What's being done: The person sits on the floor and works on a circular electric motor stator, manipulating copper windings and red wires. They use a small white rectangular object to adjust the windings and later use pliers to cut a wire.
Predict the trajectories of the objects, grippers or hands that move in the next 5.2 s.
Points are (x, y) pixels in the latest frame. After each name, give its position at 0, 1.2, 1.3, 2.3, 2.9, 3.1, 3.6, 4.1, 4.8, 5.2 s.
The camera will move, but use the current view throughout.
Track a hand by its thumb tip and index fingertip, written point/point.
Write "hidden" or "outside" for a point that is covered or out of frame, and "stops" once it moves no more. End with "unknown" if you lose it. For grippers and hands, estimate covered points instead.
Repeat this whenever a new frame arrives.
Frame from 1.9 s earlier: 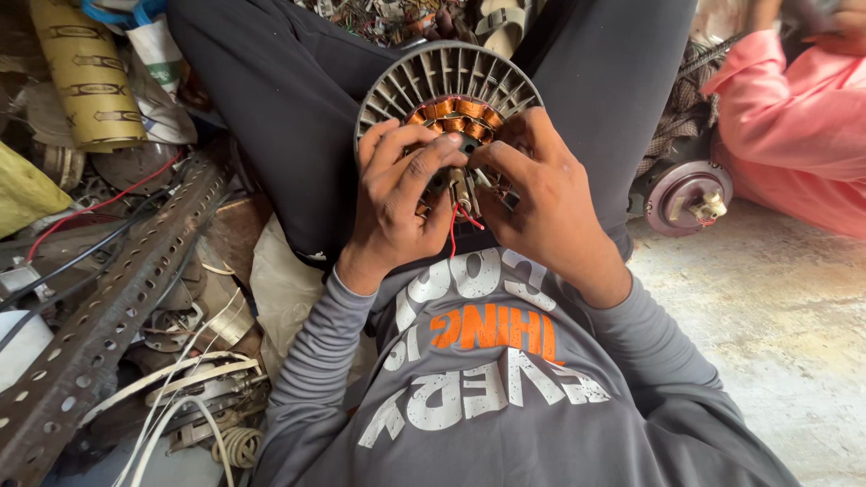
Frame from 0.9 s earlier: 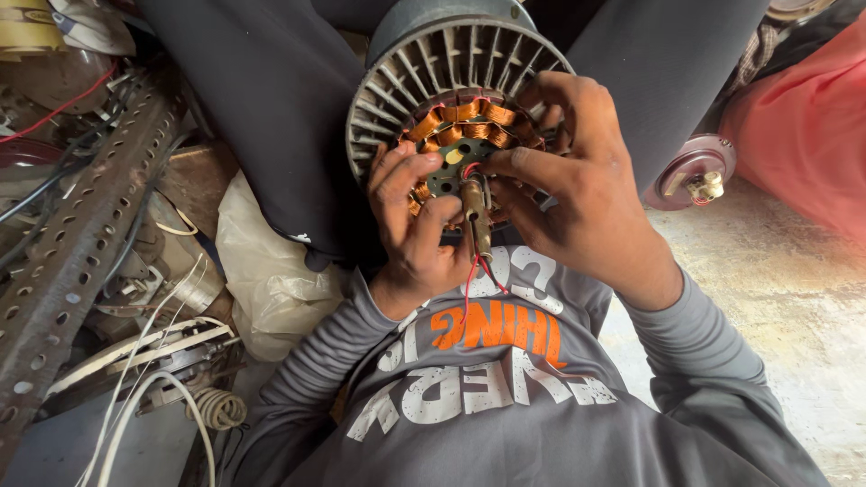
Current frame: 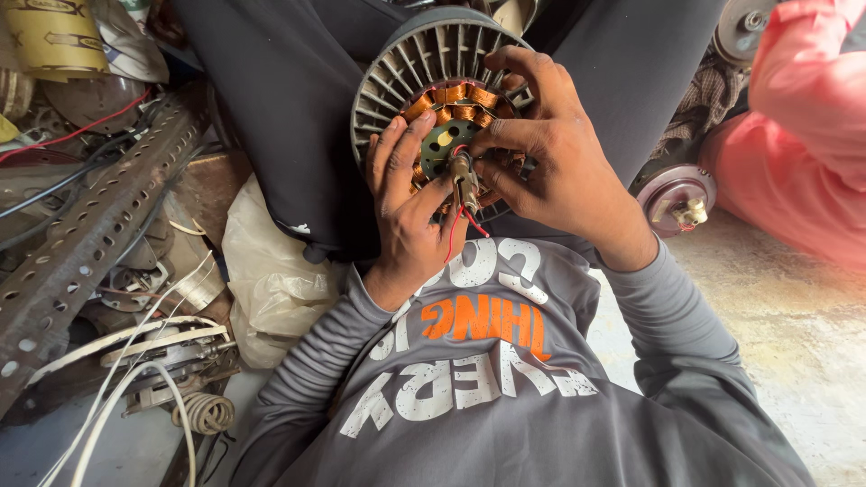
motor stator with copper windings and red wires: (456, 143) (467, 133) (468, 132) (471, 160) (462, 169) (461, 170) (466, 163) (476, 157) (479, 148) (475, 142)
left hand: (464, 188)/(464, 159) (479, 175)/(471, 155) (477, 177)/(468, 159) (492, 171)/(480, 154) (480, 160)/(465, 147) (483, 162)/(466, 148) (471, 164)/(466, 145) (476, 155)/(476, 144) (468, 160)/(472, 142) (498, 220)/(494, 196)
right hand: (483, 175)/(474, 152) (513, 160)/(513, 150) (523, 158)/(521, 148) (489, 200)/(512, 187) (479, 196)/(497, 187) (485, 194)/(501, 185) (479, 181)/(492, 164) (490, 178)/(507, 176) (515, 175)/(528, 147) (505, 165)/(510, 141)

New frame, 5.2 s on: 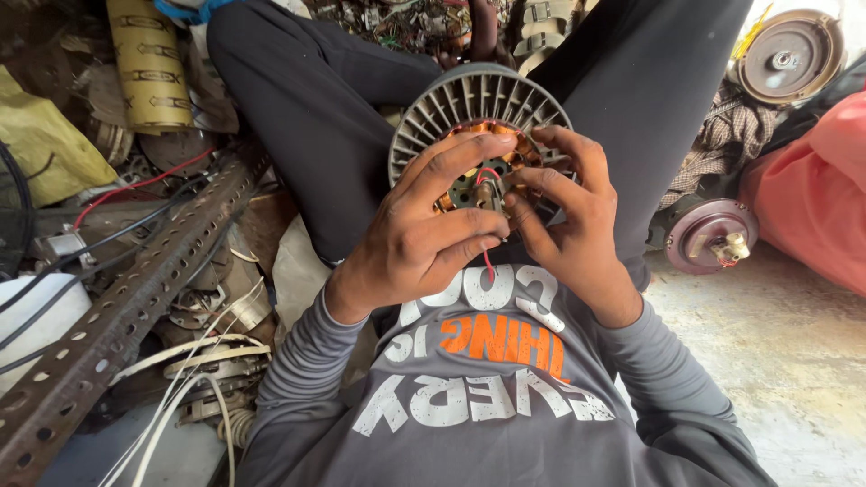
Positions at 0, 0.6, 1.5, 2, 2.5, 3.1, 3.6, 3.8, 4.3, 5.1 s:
motor stator with copper windings and red wires: (480, 179) (476, 169) (491, 163) (491, 160) (491, 152) (491, 149) stops
left hand: (499, 243)/(494, 223) (475, 262)/(461, 230) (496, 196)/(469, 147) (495, 171)/(528, 148) (492, 153)/(536, 136) (493, 162)/(520, 146) (499, 166)/(528, 148) (505, 160)/(535, 140) (502, 167)/(529, 104) (495, 153)/(552, 116)
right hand: (511, 198)/(513, 177) (494, 241)/(511, 228) (517, 193)/(524, 180) (523, 193)/(523, 178) (526, 193)/(520, 179) (526, 192)/(529, 174) (535, 188)/(523, 168) (518, 189)/(525, 169) (516, 185)/(531, 174) (582, 172)/(588, 169)

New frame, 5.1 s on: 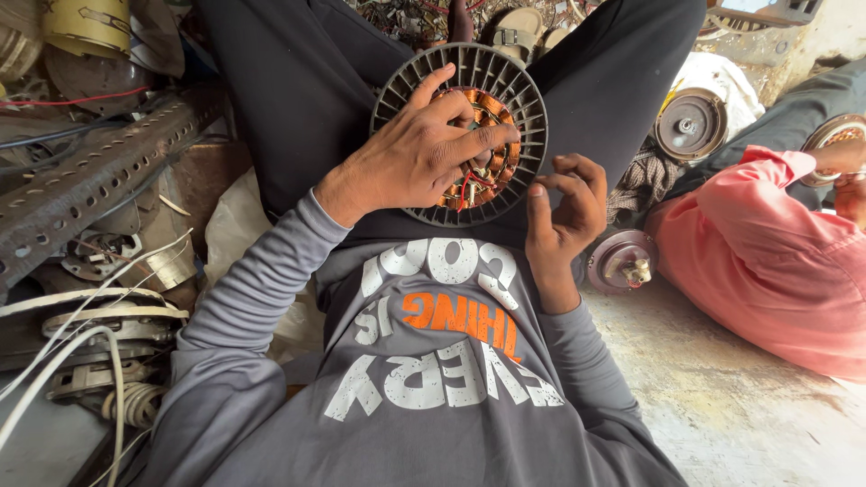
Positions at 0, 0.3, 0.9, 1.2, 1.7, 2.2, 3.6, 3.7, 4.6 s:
motor stator with copper windings and red wires: (465, 149) (467, 148) (464, 149) (458, 149) (450, 158) (454, 153) (468, 130) stops
left hand: (461, 156)/(521, 128) (463, 159)/(522, 125) (454, 166)/(489, 103) (440, 175)/(430, 107) (443, 185)/(429, 129) (423, 170)/(399, 114) (486, 147)/(471, 81) stops
right hand: (535, 185)/(540, 183) (531, 189)/(537, 185) (474, 186)/(488, 171) (470, 189)/(482, 175) (455, 200)/(470, 186) (466, 199)/(484, 186) (577, 145)/(577, 134) (582, 141)/(578, 131) (480, 195)/(495, 159)

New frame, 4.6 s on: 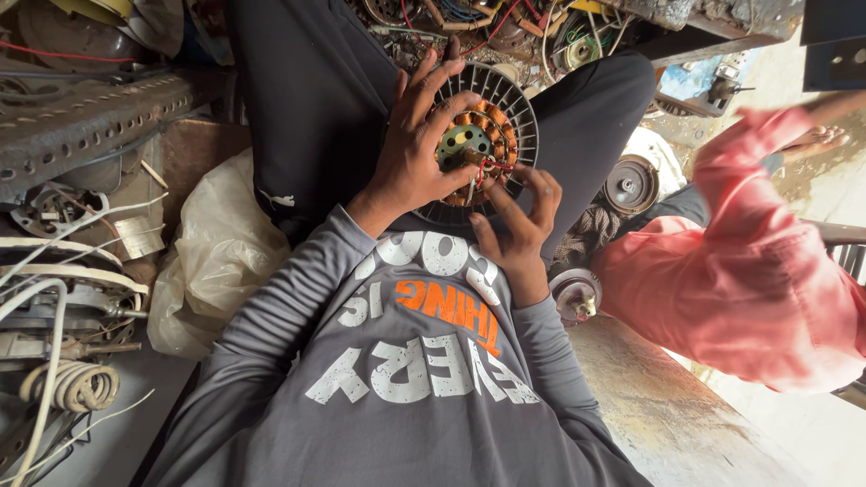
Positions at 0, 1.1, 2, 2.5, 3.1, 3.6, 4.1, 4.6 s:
motor stator with copper windings and red wires: (467, 152) (465, 177) (467, 185) (464, 182) (459, 189) (454, 184) stops
left hand: (479, 166)/(475, 102) (482, 203)/(477, 149) (484, 220)/(481, 162) (482, 226)/(474, 162) (464, 225)/(457, 161) (455, 207)/(447, 152) (454, 209)/(442, 155) (378, 166)/(377, 111)
right hand: (467, 211)/(485, 179) (469, 224)/(483, 216) (676, 335)/(698, 300) (595, 168)/(599, 165) (632, 79)/(687, 62) outside (545, 46)/(552, 39) (543, 25)/outside

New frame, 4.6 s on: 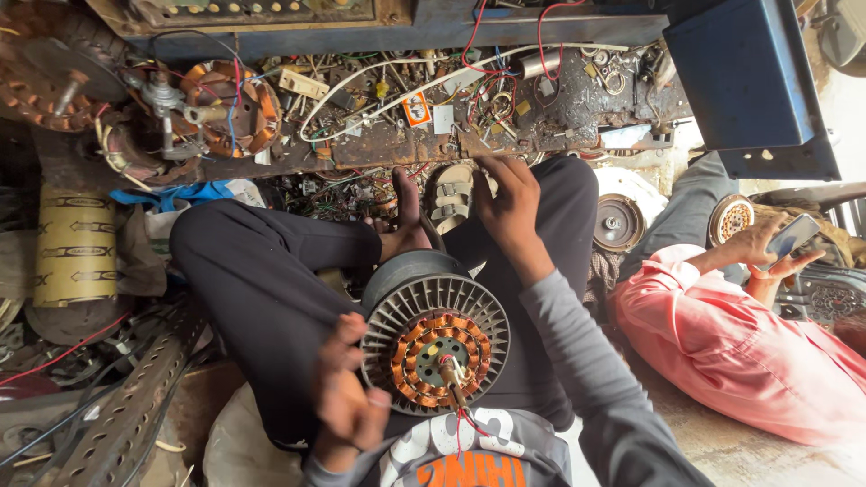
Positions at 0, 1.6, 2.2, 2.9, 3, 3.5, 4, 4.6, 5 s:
small white rectangular insulation piece: (442, 119) hidden (476, 380) (479, 368) (477, 372) (483, 369) (480, 373) (466, 399) (464, 404)
left hand: (373, 381)/(356, 334) (373, 213)/(370, 205) (450, 419)/(439, 402) (442, 409)/(432, 393) (444, 410)/(433, 394) (445, 410)/(435, 394) (442, 416)/(437, 405) (459, 405)/(446, 400) (454, 409)/(441, 391)
right hand: (476, 170)/(479, 151) (501, 155)/(514, 146) (489, 371)/(488, 360) (493, 356)/(492, 348) (494, 361)/(490, 351) (496, 358)/(495, 348) (494, 360)/(492, 350) (481, 378)/(479, 362) (484, 382)/(480, 364)

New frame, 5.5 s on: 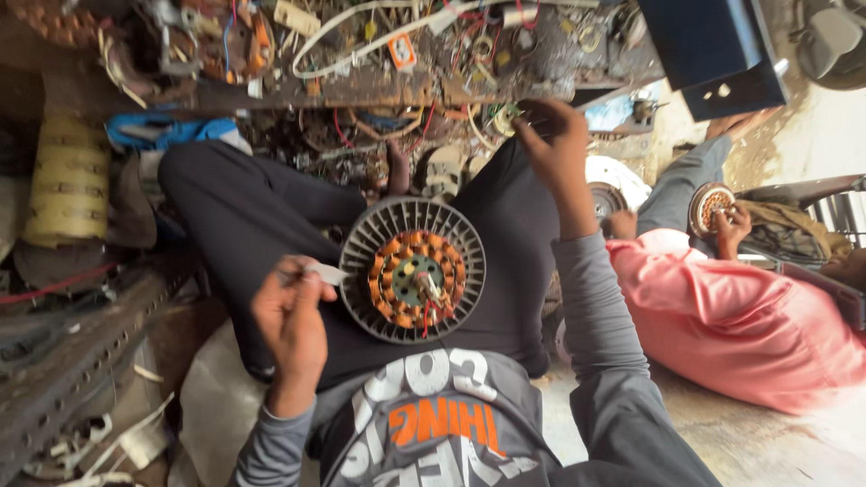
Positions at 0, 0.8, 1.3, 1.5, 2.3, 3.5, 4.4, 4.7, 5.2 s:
small white rectangular insulation piece: (326, 273) (339, 191) (338, 199) (325, 198) hidden hidden (365, 162) (351, 164) (352, 185)
metal cutting pliers: hidden hidden hidden hidden hidden hidden hidden (601, 100) (529, 216)
left hand: (313, 275)/(319, 265) (332, 173)/(342, 183) (339, 183)/(337, 188) (326, 185)/(324, 193) (783, 117)/(797, 98) (469, 129)/(476, 118) (361, 152)/(365, 163) (343, 155)/(350, 148) (350, 173)/(346, 180)
right hand: (512, 117)/(518, 98) (438, 185)/(446, 173) (442, 188)/(447, 168) (499, 201)/(501, 187) (519, 261)/(518, 266) (524, 7)/outside outside (591, 70)/(604, 62) (523, 218)/(532, 200)

